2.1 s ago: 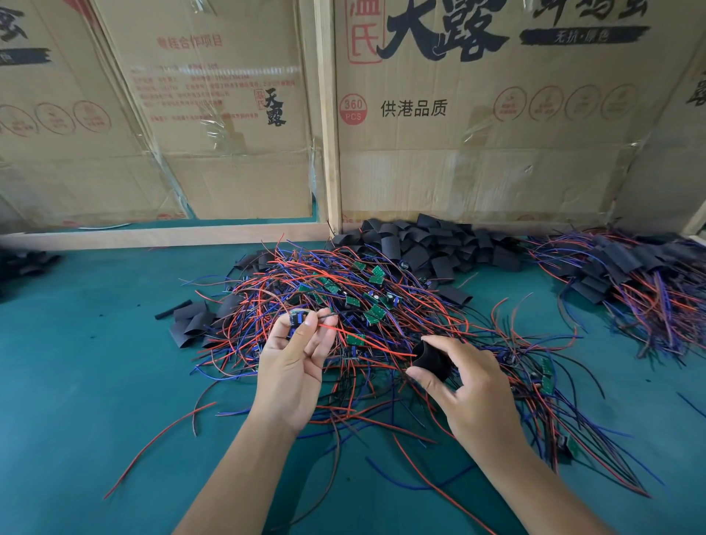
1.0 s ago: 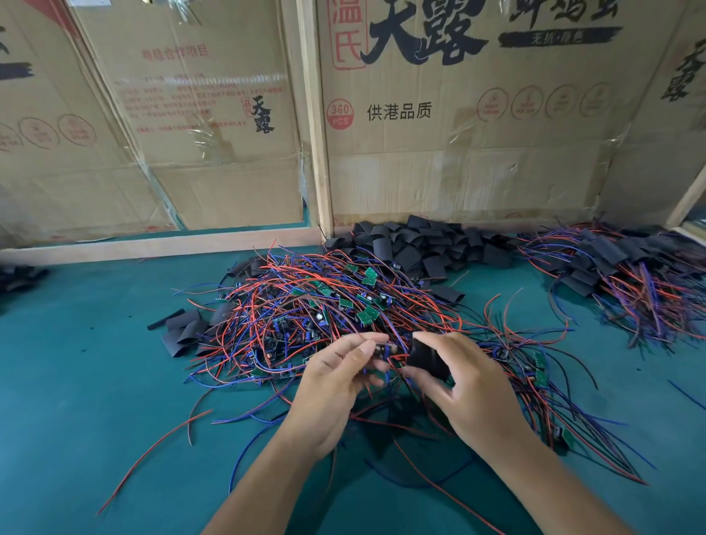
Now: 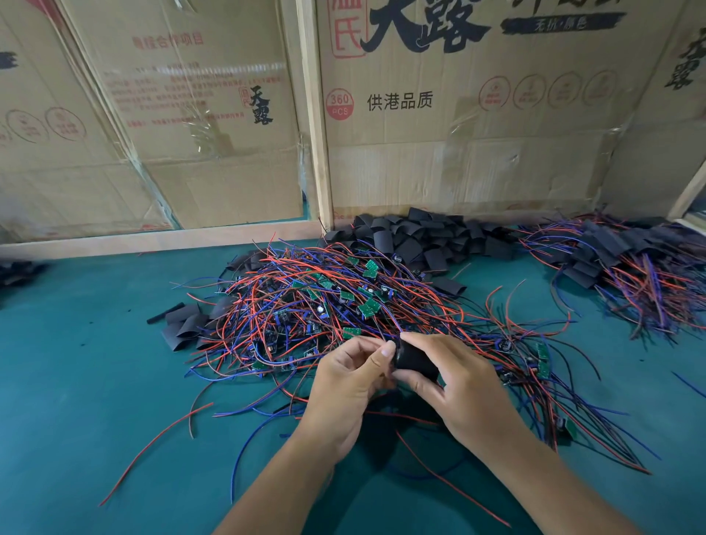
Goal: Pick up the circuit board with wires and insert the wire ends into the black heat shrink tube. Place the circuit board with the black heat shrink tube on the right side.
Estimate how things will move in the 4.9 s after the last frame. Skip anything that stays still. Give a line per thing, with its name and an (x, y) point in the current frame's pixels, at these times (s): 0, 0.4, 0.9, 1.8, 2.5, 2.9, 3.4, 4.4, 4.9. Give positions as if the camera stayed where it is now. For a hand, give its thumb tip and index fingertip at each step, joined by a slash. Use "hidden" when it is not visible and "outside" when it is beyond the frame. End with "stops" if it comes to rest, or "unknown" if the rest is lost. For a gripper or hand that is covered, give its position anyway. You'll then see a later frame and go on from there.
small circuit board with wires: (397, 352) (399, 360) (400, 369) (398, 365) hidden hidden hidden hidden hidden
black heat shrink tube: (436, 260) (436, 260) (436, 260) (436, 260) (436, 260) (436, 260) (431, 257) (430, 344) (466, 325)
left hand: (396, 348)/(392, 356) (398, 363)/(389, 364) (396, 370)/(386, 367) (395, 364)/(389, 364) (375, 332)/(385, 344) (375, 331)/(388, 340) (375, 332)/(389, 344) (352, 350)/(340, 326) (352, 337)/(346, 324)
right hand: (398, 372)/(404, 336) (397, 379)/(400, 342) (394, 388)/(405, 355) (409, 369)/(404, 354) (635, 219)/(645, 208) (540, 230)/(541, 233) (430, 265)/(453, 271) (417, 337)/(420, 336) (447, 313)/(449, 312)

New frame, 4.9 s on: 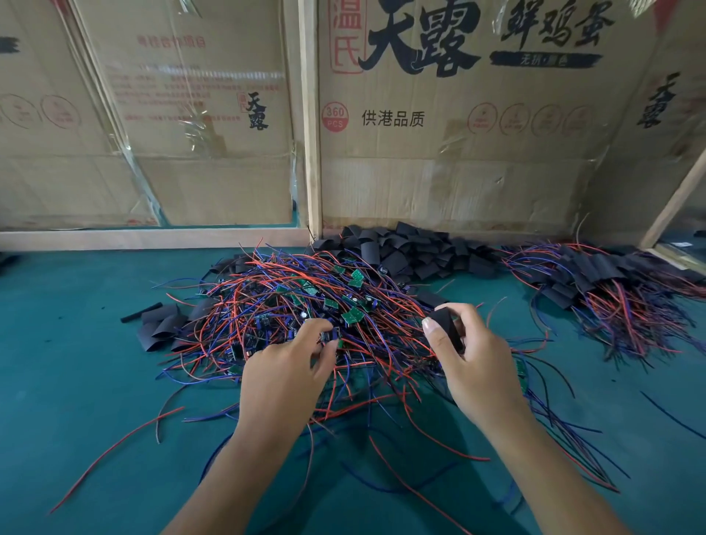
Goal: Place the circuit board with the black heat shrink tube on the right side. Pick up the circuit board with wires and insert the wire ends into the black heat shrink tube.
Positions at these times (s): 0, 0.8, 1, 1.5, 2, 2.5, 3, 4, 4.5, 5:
small circuit board with wires: (329, 336) (257, 294) (258, 293) (251, 291) (252, 290) (259, 292) (281, 296) (371, 344) (375, 347) (376, 351)
black heat shrink tube: (446, 329) (424, 347) (418, 350) (397, 366) (368, 382) (360, 387) (377, 376) (396, 358) (402, 353) (395, 356)
left hand: (333, 343)/(328, 330) (256, 295)/(252, 284) (255, 296)/(253, 286) (246, 294)/(246, 283) (248, 293)/(248, 283) (259, 294)/(256, 281) (279, 299)/(277, 288) (370, 348)/(371, 339) (364, 346)/(380, 342) (366, 347)/(378, 345)
right hand: (429, 323)/(432, 322) (398, 349)/(408, 334) (396, 354)/(402, 336) (375, 378)/(383, 358) (349, 398)/(357, 382) (339, 396)/(349, 379) (351, 381)/(371, 378) (371, 371)/(378, 335) (375, 360)/(385, 321) (372, 364)/(381, 327)

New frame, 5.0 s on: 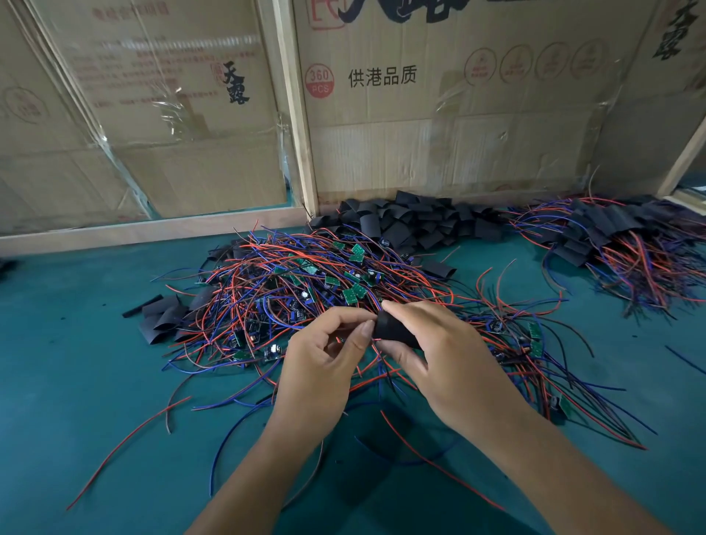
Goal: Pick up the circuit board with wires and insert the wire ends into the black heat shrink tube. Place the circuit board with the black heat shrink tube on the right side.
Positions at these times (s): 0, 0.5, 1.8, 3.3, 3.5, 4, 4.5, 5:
small circuit board with wires: (379, 325) (378, 330) (513, 215) hidden hidden hidden hidden hidden
black heat shrink tube: (395, 328) (392, 333) (521, 216) hidden hidden hidden hidden hidden
black heat shrink tube: hidden hidden hidden (441, 226) (388, 299) (387, 323) (424, 308) (442, 295)
left hand: (369, 322)/(380, 319) (368, 324)/(384, 322) (349, 327)/(349, 320) (355, 328)/(353, 333) (395, 352)/(369, 307) (397, 358)/(384, 319) (344, 331)/(339, 305) (339, 333)/(339, 324)
right hand: (376, 339)/(383, 300) (371, 346)/(379, 307) (514, 222)/(521, 209) (411, 228)/(435, 218) (375, 309)/(386, 288) (377, 326)/(375, 319) (430, 291)/(422, 322) (451, 276)/(432, 302)

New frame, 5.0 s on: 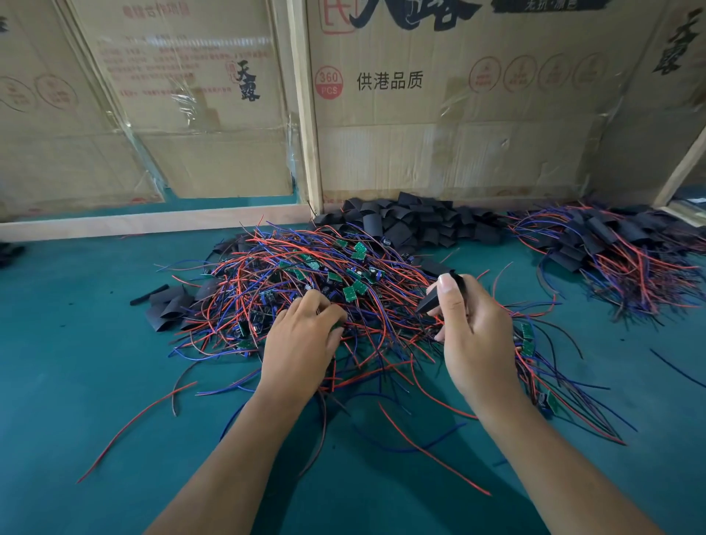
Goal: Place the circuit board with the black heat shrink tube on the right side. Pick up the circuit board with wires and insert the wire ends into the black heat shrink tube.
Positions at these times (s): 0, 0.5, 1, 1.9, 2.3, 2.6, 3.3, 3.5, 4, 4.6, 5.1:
small circuit board with wires: (338, 323) (341, 325) (281, 287) (317, 294) (359, 339) (355, 362) (391, 435) (369, 439) (358, 440) (369, 442) (381, 372)
black heat shrink tube: (440, 293) (442, 294) (487, 287) (415, 315) (404, 325) (441, 295) (430, 309) (443, 285) (417, 321) (419, 357) (421, 353)
left hand: (340, 327)/(340, 319) (349, 328)/(341, 315) (289, 274)/(294, 278) (314, 281)/(333, 299) (372, 322)/(375, 358) (372, 344)/(367, 377) (402, 338)/(409, 359) (393, 333)/(407, 350) (399, 340)/(409, 362) (376, 468)/(364, 422) (391, 387)/(384, 373)
right hand: (449, 276)/(430, 300) (450, 278)/(433, 303) (507, 258)/(475, 271) (392, 321)/(391, 317) (405, 311)/(374, 299) (448, 271)/(411, 271) (435, 289)/(402, 284) (428, 292)/(423, 267) (411, 337)/(393, 292) (415, 368)/(387, 339) (413, 363)/(383, 329)

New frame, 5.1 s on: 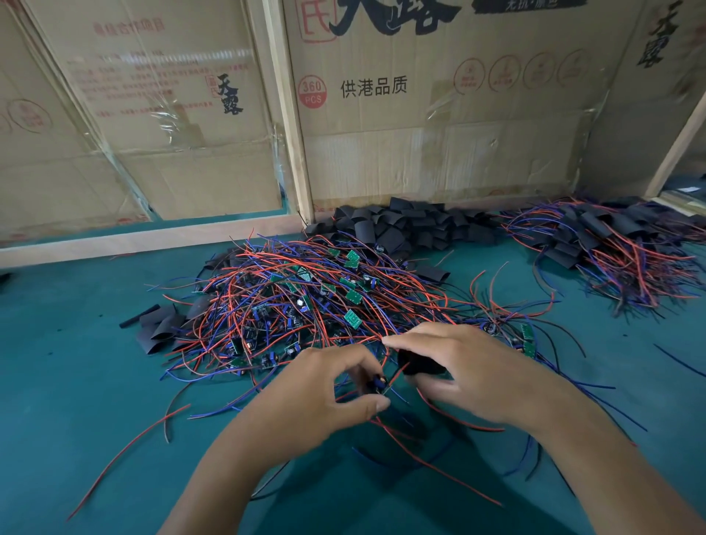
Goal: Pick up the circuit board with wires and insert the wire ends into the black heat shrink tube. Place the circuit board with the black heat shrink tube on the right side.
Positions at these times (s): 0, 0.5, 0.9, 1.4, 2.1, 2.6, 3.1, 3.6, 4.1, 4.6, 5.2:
small circuit board with wires: (377, 385) (375, 360) (375, 348) (373, 343) (386, 343) (389, 344) (408, 323) (539, 217) hidden hidden hidden
black heat shrink tube: (419, 362) (404, 359) (408, 347) (405, 344) (404, 344) (404, 345) (419, 324) (543, 216) hidden hidden hidden
black heat shrink tube: (431, 272) (431, 272) (431, 272) (431, 272) (431, 272) (431, 272) (431, 272) (431, 272) (431, 272) (428, 270) (371, 342)
left hand: (389, 399)/(381, 386) (383, 376)/(373, 363) (378, 361)/(373, 343) (377, 356)/(375, 344) (372, 355)/(386, 348) (371, 354)/(393, 348) (363, 345)/(374, 348) (363, 345)/(365, 349) (374, 354)/(377, 359) (374, 354)/(375, 364) (404, 366)/(381, 320)
right hand: (411, 372)/(379, 338) (386, 379)/(381, 347) (391, 365)/(385, 331) (395, 363)/(385, 322) (391, 360)/(382, 319) (389, 360)/(379, 317) (411, 330)/(407, 320) (548, 222)/(558, 205) (597, 229)/(598, 206) (414, 272)/(446, 272) (376, 320)/(385, 350)

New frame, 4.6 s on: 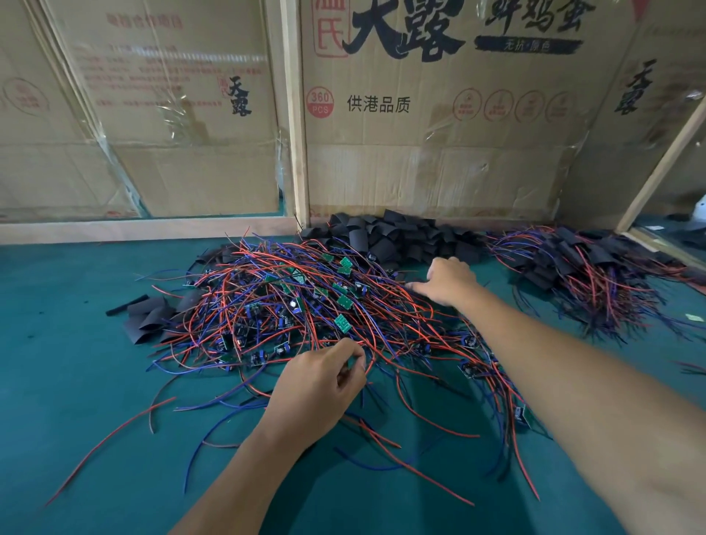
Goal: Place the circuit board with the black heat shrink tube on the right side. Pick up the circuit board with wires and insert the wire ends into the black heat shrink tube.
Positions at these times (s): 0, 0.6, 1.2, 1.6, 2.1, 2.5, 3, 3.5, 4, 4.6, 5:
small circuit board with wires: (343, 323) (343, 323) (343, 323) (321, 316) (280, 303) (218, 282) (217, 282) (218, 285) (221, 284) (321, 332) (337, 337)
black heat shrink tube: (417, 282) (371, 345) (406, 329) (431, 322) (419, 324) (401, 334) (366, 351) (351, 362) (347, 371) (387, 341) (375, 348)
left hand: (362, 358)/(362, 367) (390, 371)/(371, 327) (332, 306)/(328, 327) (361, 297)/(338, 319) (275, 310)/(282, 307) (212, 282)/(216, 286) (210, 283)/(215, 285) (217, 282)/(216, 287) (219, 287)/(213, 288) (337, 343)/(322, 333) (327, 330)/(330, 343)
right hand: (403, 283)/(432, 286) (368, 326)/(373, 355) (398, 319)/(389, 327) (411, 306)/(399, 314) (407, 308)/(400, 318) (379, 337)/(378, 327) (358, 360)/(357, 330) (353, 371)/(349, 338) (334, 384)/(339, 353) (361, 351)/(365, 326) (354, 360)/(356, 330)

